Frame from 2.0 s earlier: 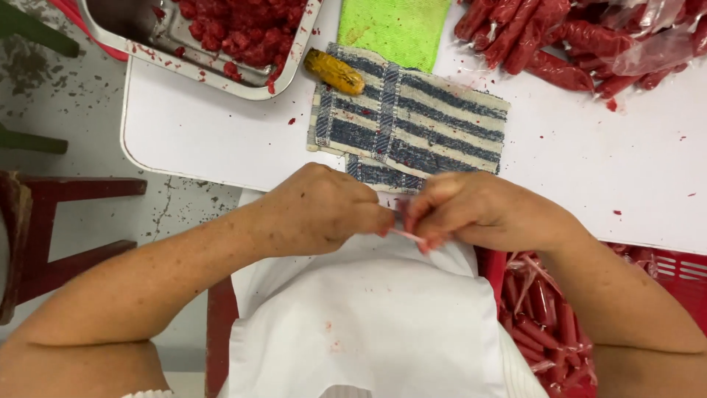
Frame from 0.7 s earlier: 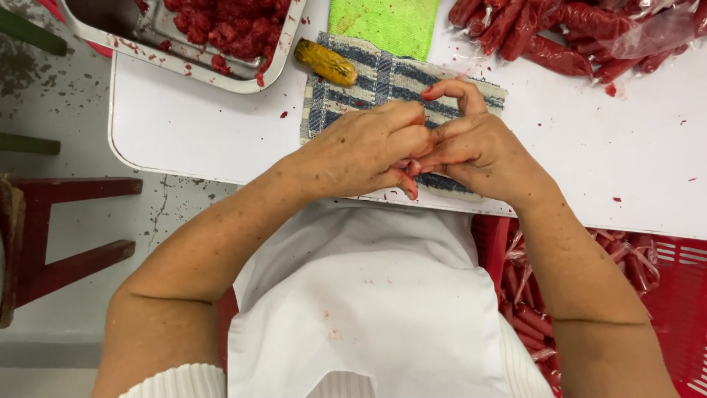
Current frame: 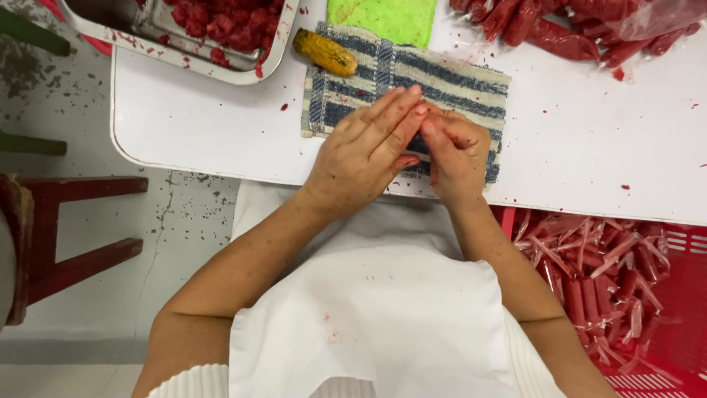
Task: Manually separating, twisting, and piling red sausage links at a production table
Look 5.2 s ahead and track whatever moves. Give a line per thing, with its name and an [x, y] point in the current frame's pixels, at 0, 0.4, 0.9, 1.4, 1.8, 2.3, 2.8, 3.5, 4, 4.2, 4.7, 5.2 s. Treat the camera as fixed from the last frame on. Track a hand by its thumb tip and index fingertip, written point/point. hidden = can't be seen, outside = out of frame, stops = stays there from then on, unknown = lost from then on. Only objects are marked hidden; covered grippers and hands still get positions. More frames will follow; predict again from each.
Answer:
red sausage in clear casing: [403, 136] [399, 123] [408, 166] hidden hidden hidden hidden hidden hidden hidden hidden hidden
red sausage in clear casing: hidden hidden hidden hidden [473, 128] [408, 143] [378, 155] [280, 181] [214, 185] [280, 181] [356, 123] [368, 144]
left hand: [423, 158]/[427, 110] [403, 142]/[394, 100] [423, 141]/[422, 142] outside [520, 92]/[500, 107] [425, 155]/[401, 167] [391, 162]/[369, 174] [286, 186]/[270, 199] [221, 149]/[233, 175] [315, 132]/[323, 131] [355, 35]/[372, 51] [300, 45]/[302, 22]
right hand: [427, 129]/[418, 125] [403, 123]/[445, 89] [419, 163]/[413, 179] [526, 249]/[526, 216] [589, 70]/[558, 43] [434, 141]/[426, 116] [411, 126]/[422, 150] [357, 173]/[370, 117] outside [293, 96]/[293, 118] [389, 111]/[396, 133] [434, 127]/[421, 137]

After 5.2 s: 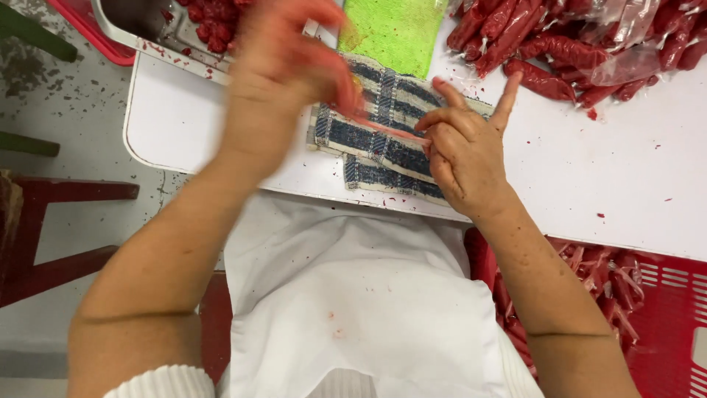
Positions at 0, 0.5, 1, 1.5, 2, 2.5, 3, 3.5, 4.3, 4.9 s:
yellow-handled pricking tool: [337, 75] [337, 75] [337, 75] [337, 75] [337, 75] [337, 75] [337, 75] [337, 75] [337, 75] [353, 80]
red sausage in clear casing: [380, 153] [384, 169] [389, 113] [399, 157] [422, 146] [440, 156] hidden hidden hidden hidden
red sausage in clear casing: hidden hidden hidden hidden hidden hidden hidden [475, 150] [390, 157] [419, 145]
left hand: [334, 59]/[336, 41] [368, 204]/[363, 211] [413, 149]/[419, 156] [405, 174]/[397, 161] [424, 189]/[424, 160] [453, 153]/[462, 153] outside [484, 157]/[485, 119] [407, 166]/[387, 168] [335, 87]/[349, 62]
right hand: [438, 143]/[425, 152] [393, 201]/[379, 205] [422, 127]/[420, 129] [419, 160]/[405, 170] [427, 139]/[433, 132] [439, 161]/[431, 132] [552, 289]/[568, 258] [552, 93]/[529, 93] [423, 153]/[410, 131] [450, 161]/[460, 174]

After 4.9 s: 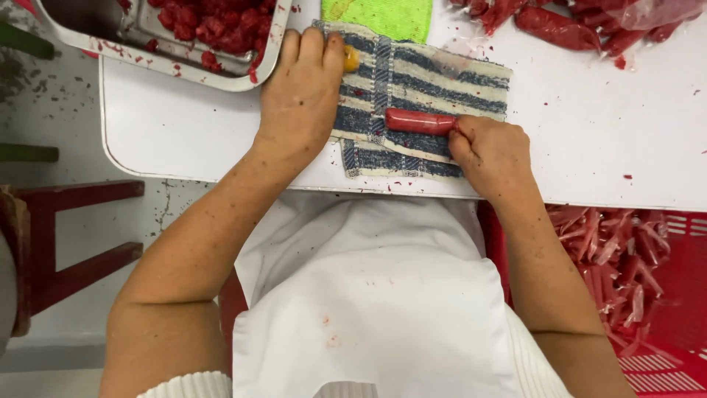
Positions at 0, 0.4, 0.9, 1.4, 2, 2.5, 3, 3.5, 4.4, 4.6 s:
yellow-handled pricking tool: [340, 56] [345, 45] [350, 32] [356, 18] stops
red sausage in clear casing: [421, 122] [422, 128] [447, 142] [436, 126] [415, 141] [407, 140] [375, 167] [324, 187] [371, 144] [398, 130]
left hand: [321, 67]/[333, 37] [407, 116]/[410, 120] [443, 122]/[441, 137] [423, 126]/[460, 84] [417, 157]/[404, 153] [400, 145]/[388, 136] [398, 187]/[357, 182] [322, 191]/[309, 204] [353, 167]/[339, 76] [408, 120]/[434, 100]
right hand: [457, 136]/[468, 150] [450, 146]/[464, 159] [452, 146]/[466, 163] [449, 129]/[464, 131] [426, 134]/[457, 133] [415, 131]/[421, 147] [406, 125]/[419, 140] [385, 146]/[402, 134] [389, 129]/[381, 156] [390, 116]/[400, 129]

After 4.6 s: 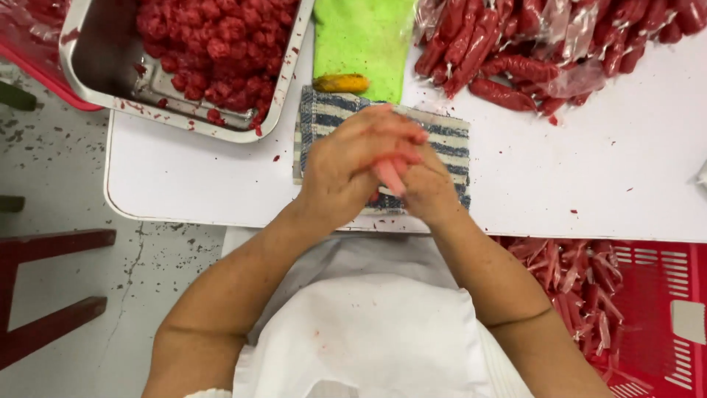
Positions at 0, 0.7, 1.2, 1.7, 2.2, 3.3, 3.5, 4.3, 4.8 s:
red sausage in clear casing: [384, 177] [387, 183] [413, 234] [379, 159] [401, 190] [408, 199] [434, 246] hidden hidden
red sausage in clear casing: hidden hidden hidden hidden hidden hidden hidden [502, 77] [412, 197]
left hand: [399, 168]/[417, 153] [311, 149]/[358, 164] [402, 232]/[385, 233] [407, 178]/[417, 189] [404, 190]/[400, 206] [415, 199]/[422, 199] [445, 238]/[444, 240] [492, 70]/[486, 47] [430, 205]/[415, 162]
right hand: [375, 165]/[382, 177] [381, 184]/[379, 181] [434, 244]/[423, 257] [416, 156]/[415, 150] [427, 202]/[418, 198] [402, 206]/[412, 176] [420, 250]/[407, 223] [451, 235]/[433, 189] [524, 152]/[482, 165]

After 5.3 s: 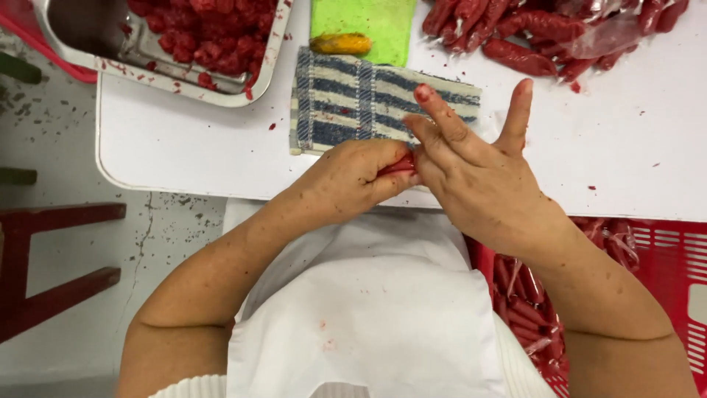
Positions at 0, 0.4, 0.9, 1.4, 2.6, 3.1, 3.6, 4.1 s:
red sausage in clear casing: [395, 166] [374, 170] [332, 198] [243, 245] [423, 151] [409, 180] [398, 202] [379, 116]
left hand: [417, 175]/[387, 180] [393, 184]/[367, 179] [346, 226]/[326, 208] [262, 229]/[245, 244] [442, 92]/[447, 109] [315, 111]/[320, 91] [361, 208]/[350, 215] [417, 149]/[416, 165]
right hand: [424, 152]/[420, 140] [401, 147]/[408, 164] [396, 147]/[411, 151] [510, 62]/[558, 50] [431, 140]/[427, 166] [405, 148]/[402, 153] [413, 222]/[404, 230] [430, 128]/[427, 121]

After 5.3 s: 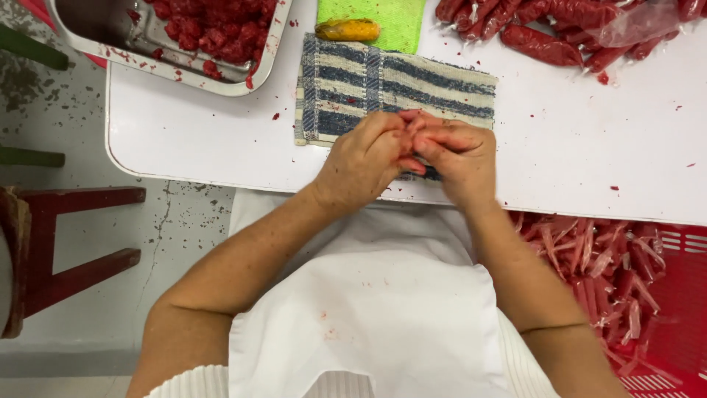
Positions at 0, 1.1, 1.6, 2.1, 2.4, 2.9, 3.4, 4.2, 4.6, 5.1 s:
yellow-handled pricking tool: [347, 30] [347, 30] [347, 30] [347, 30] [347, 30] [367, 26] [343, 26] [302, 26] [302, 26] hidden
red sausage in clear casing: [580, 14] [583, 8] [480, 127] [404, 142] [392, 146] [413, 123] [411, 124] [424, 121] [424, 132] [359, 161]
left hand: [426, 169]/[408, 143] [565, 26]/outside [515, 109]/[507, 114] [415, 153]/[392, 162] [407, 159]/[374, 164] [345, 29]/[357, 24] [371, 95]/[370, 96] [404, 113]/[454, 64] [420, 123]/[438, 67] [358, 182]/[347, 174]
right hand: [412, 148]/[413, 139] [568, 244]/[585, 207] [655, 42]/[620, 55] [410, 160]/[426, 98] [427, 130]/[427, 147] [442, 149]/[453, 158] [443, 149]/[453, 156] [445, 130]/[455, 132] [436, 107]/[433, 116] [356, 134]/[375, 145]

